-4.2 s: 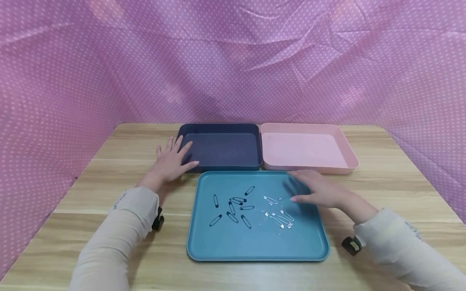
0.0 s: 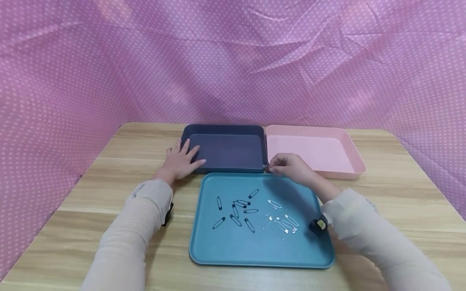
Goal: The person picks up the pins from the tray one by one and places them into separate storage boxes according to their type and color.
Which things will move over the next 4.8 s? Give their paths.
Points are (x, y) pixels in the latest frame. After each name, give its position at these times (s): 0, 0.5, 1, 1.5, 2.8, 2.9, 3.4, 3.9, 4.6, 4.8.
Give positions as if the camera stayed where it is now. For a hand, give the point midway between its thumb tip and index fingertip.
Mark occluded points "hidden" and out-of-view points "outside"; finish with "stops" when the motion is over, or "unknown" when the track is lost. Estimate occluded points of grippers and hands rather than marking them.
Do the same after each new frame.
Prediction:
silver safety pin: (267, 167) (260, 161) (250, 152) (245, 151) (234, 155) stops
right hand: (267, 169) (260, 163) (251, 154) (245, 150) (235, 154) (234, 154) (233, 156) (232, 155) (238, 151) (240, 151)

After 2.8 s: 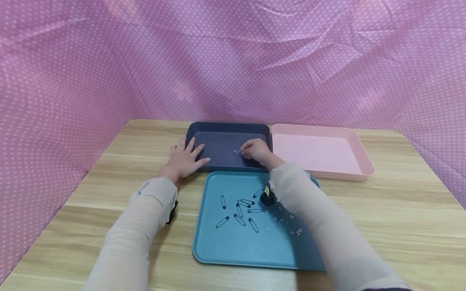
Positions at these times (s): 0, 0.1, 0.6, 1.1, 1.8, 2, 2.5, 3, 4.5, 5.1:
right hand: (240, 152) (239, 153) (238, 155) (237, 154) (243, 149) (245, 150) (252, 155) (258, 164) (279, 195) (282, 202)

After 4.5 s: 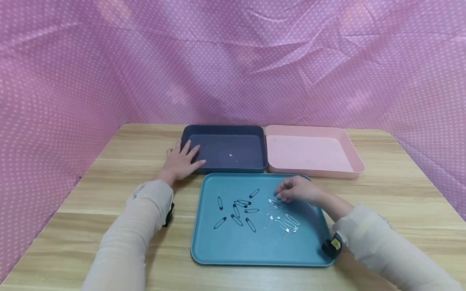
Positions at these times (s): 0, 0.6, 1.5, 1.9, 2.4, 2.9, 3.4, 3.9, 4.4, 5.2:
silver safety pin: (275, 203) (275, 203) (275, 203) (273, 202) (269, 199) (262, 189) (257, 176) (251, 166) (248, 155) (240, 152)
right hand: (274, 194) (277, 201) (276, 202) (276, 201) (271, 198) (264, 189) (259, 178) (252, 168) (248, 156) (240, 152)

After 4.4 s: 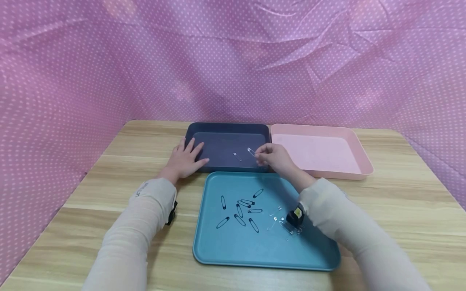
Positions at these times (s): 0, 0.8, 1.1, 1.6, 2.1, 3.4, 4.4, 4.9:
silver safety pin: (253, 153) (244, 150) (240, 150) (239, 151) stops
right hand: (253, 155) (245, 150) (242, 149) (240, 151) (240, 150) (249, 151) (262, 166) (270, 176)

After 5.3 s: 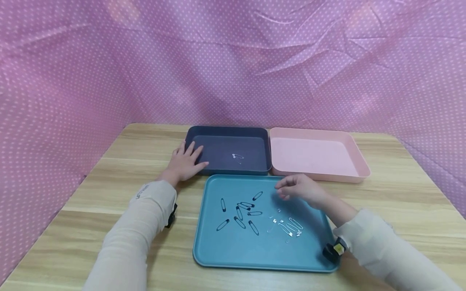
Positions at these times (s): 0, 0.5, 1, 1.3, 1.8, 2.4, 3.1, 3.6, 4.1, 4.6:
silver safety pin: (275, 214) (275, 214) (275, 214) (274, 214) (272, 212) (271, 204) (266, 187) (259, 168) (256, 160) (246, 156)
right hand: (273, 190) (274, 200) (273, 207) (274, 209) (275, 210) (274, 204) (268, 187) (262, 170) (258, 160) (248, 156)

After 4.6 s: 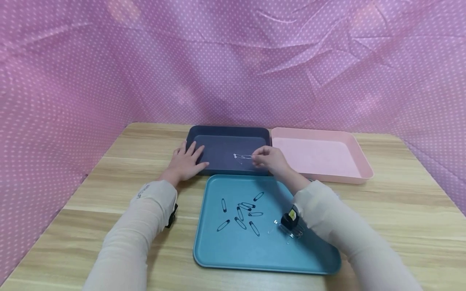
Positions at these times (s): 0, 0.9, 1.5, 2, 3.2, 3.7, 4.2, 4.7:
silver safety pin: (248, 157) (238, 158) (233, 159) stops
right hand: (250, 157) (239, 155) (234, 156) (235, 158) (244, 157) (249, 164) (258, 178) (267, 188)

